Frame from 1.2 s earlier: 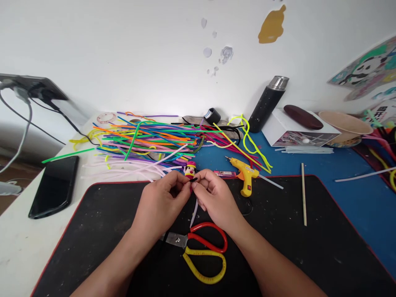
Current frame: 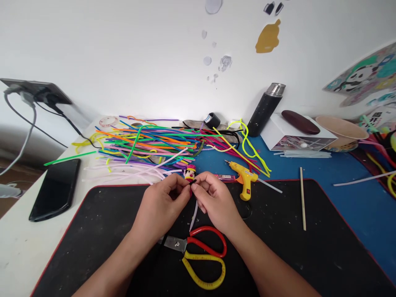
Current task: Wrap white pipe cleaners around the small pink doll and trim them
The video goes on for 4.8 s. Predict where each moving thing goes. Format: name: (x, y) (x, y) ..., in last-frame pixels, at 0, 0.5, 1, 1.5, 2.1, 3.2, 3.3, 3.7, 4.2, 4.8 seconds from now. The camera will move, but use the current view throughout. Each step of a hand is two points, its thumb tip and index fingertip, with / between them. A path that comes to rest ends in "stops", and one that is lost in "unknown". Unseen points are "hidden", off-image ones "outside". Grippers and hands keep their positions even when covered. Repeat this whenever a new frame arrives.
black pipe cleaner: (192, 182) (191, 181) (171, 209) (174, 212) (194, 186) (194, 183) (194, 182) (192, 182) (182, 214) (193, 185)
left hand: (190, 186)/(188, 192) (193, 184)/(188, 190) (198, 188)/(190, 201) (199, 188)/(191, 200) (202, 193)/(196, 203) (200, 187)/(192, 195) (201, 187)/(192, 193) (195, 185)/(190, 191) (200, 187)/(194, 198) (198, 189)/(191, 199)
right hand: (190, 184)/(195, 188) (193, 179)/(195, 184) (194, 181)/(194, 185) (194, 180)/(194, 185) (195, 179)/(197, 188) (199, 176)/(197, 181) (198, 177)/(196, 181) (195, 179)/(196, 183) stops

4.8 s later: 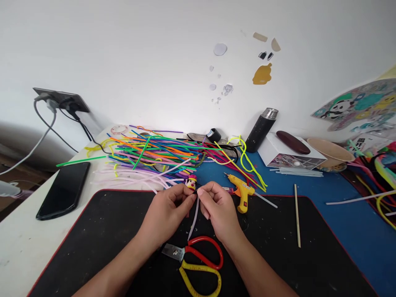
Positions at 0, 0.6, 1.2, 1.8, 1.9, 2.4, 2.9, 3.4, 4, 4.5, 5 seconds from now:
left hand: (200, 196)/(193, 206) (196, 194)/(193, 203) (195, 189)/(189, 200) (197, 194)/(193, 203) (197, 194)/(194, 203) (195, 194)/(194, 203) (195, 193)/(192, 202) (196, 193)/(191, 202) (194, 193)/(191, 202) (198, 193)/(191, 204) (195, 190)/(190, 203)
right hand: (197, 186)/(200, 197) (198, 185)/(202, 196) (199, 185)/(197, 191) (195, 190)/(200, 195) (194, 190)/(200, 195) (198, 185)/(198, 195) (200, 184)/(197, 192) stops

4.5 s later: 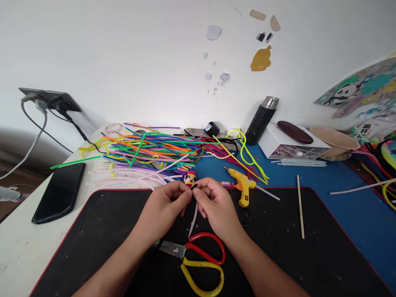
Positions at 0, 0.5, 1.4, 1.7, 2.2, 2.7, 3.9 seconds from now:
right hand: (192, 187)/(195, 190) (192, 185)/(192, 189) (194, 185)/(193, 187) (195, 182)/(195, 188) (198, 180)/(198, 188) stops

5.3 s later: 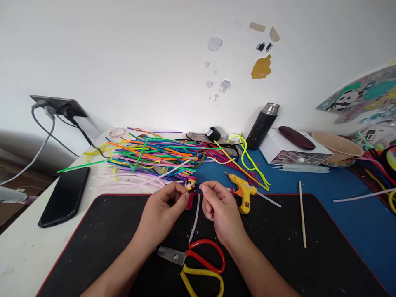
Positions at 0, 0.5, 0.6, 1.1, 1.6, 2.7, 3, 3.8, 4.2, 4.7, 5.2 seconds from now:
left hand: (190, 194)/(186, 200) (189, 193)/(187, 199) (189, 193)/(187, 199) (190, 195)/(188, 200) (192, 193)/(191, 200) (183, 188)/(181, 193) (184, 187)/(182, 193) (184, 187)/(183, 192) stops

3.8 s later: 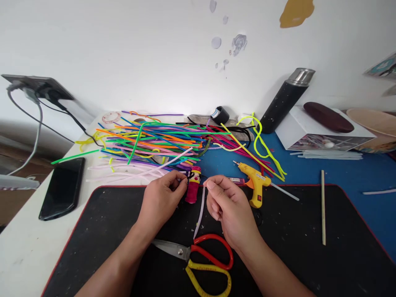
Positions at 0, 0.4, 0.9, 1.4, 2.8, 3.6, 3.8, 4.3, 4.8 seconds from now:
left hand: (186, 180)/(186, 184) (186, 180)/(186, 183) (187, 180)/(187, 183) (187, 180)/(187, 183) (190, 186)/(190, 189) (193, 189)/(195, 188) (192, 190)/(194, 191) stops
right hand: (207, 179)/(206, 188) (207, 180)/(205, 190) (207, 181)/(206, 190) (207, 181)/(205, 190) (205, 180)/(204, 184) (202, 183)/(204, 188) (201, 183)/(202, 189) (199, 186)/(201, 188) (198, 187)/(201, 190)

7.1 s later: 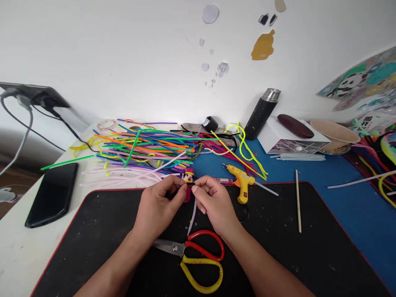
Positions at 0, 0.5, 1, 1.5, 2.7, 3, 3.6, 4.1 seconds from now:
black pipe cleaner: (190, 184) (192, 188) (193, 186) (190, 186) (193, 188) (197, 188) (192, 186) (192, 188)
left hand: (183, 186)/(183, 192) (194, 189)/(188, 194) (189, 192)/(191, 188) (193, 190)/(187, 197) (194, 190)/(190, 197) (197, 194)/(194, 201) (195, 190)/(188, 196) (195, 190)/(189, 196)
right hand: (191, 186)/(195, 190) (194, 185)/(196, 189) (194, 185)/(197, 188) (192, 182)/(193, 186) (193, 183)/(195, 190) (198, 178)/(197, 186) (196, 180)/(194, 184) (192, 185)/(195, 190)

